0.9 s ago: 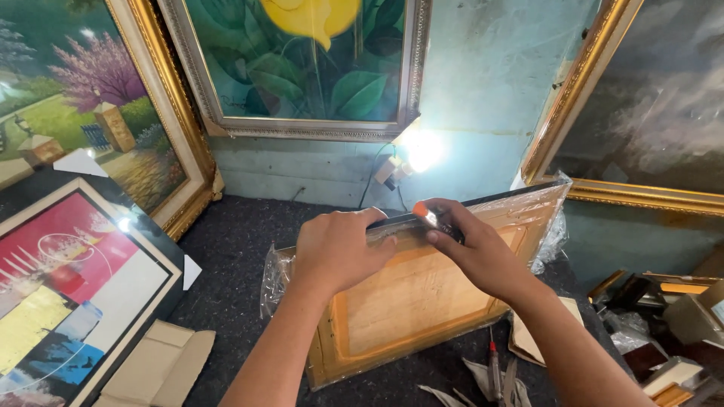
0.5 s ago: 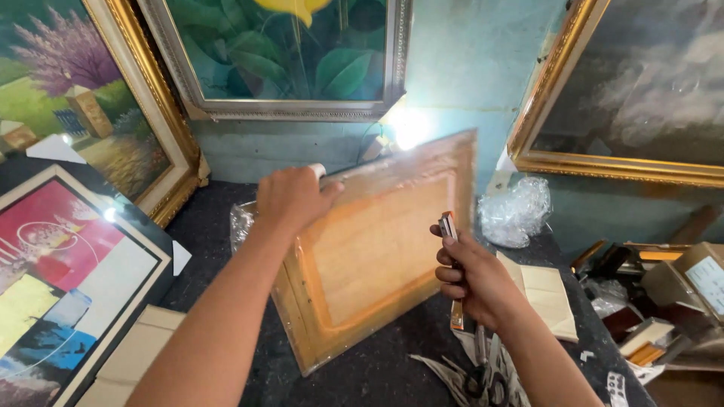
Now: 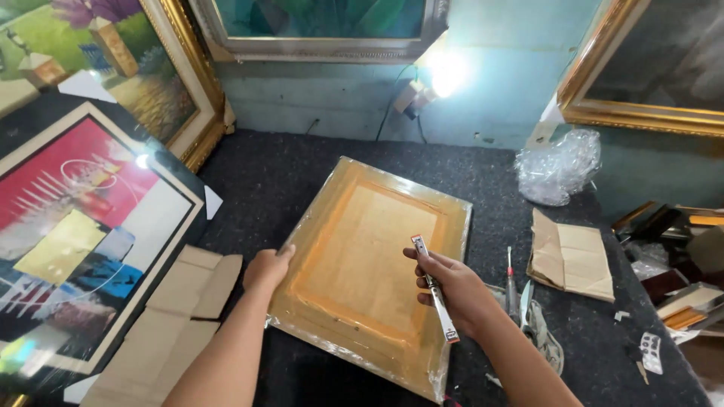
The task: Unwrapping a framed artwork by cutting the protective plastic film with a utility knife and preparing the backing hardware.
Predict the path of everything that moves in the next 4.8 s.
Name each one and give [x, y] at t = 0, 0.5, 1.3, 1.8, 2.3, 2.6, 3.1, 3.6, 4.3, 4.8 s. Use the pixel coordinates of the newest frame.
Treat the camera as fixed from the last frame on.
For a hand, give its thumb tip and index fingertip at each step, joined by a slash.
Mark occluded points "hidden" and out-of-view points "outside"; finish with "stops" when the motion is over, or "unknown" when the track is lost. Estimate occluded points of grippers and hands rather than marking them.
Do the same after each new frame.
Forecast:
metal stapler with orange tip: [434, 288] [399, 310] [448, 306] [415, 298] [429, 312] [442, 319] [465, 305] [561, 346] [635, 394] [642, 371]
left hand: [292, 245]/[278, 260] [411, 308]/[411, 283] [445, 318]/[445, 315] [432, 296]/[421, 289] [446, 306]/[433, 302] [459, 314]/[449, 306] [476, 302]/[472, 298] [567, 352]/[576, 347] [645, 403]/[646, 401] [653, 382]/[652, 379]
right hand: [423, 255]/[405, 254] [408, 283]/[397, 288] [463, 292]/[455, 286] [454, 273]/[468, 275] [457, 282]/[475, 291] [464, 284]/[487, 293] [477, 307]/[512, 310] [653, 394]/[654, 391] outside outside

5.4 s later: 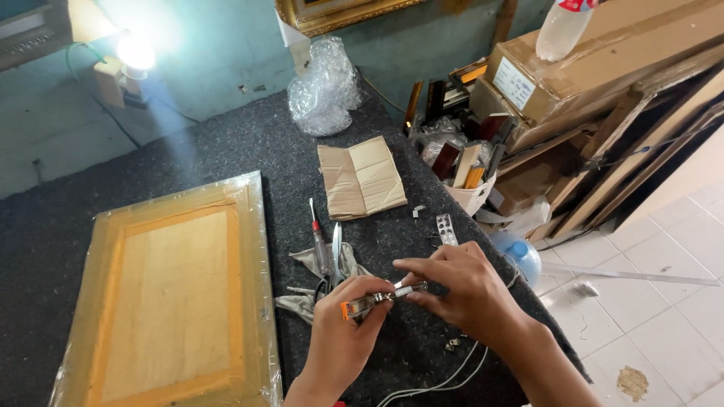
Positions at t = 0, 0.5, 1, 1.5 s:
metal stapler with orange tip: [379, 300] [361, 310] [277, 326] [222, 373]
left hand: [388, 301]/[395, 294] [372, 312]/[376, 303] [286, 335]/[282, 316] [230, 385]/[220, 378]
right hand: [408, 302]/[399, 262] [383, 311]/[385, 293] [340, 312]/[345, 287] [256, 330]/[260, 321]

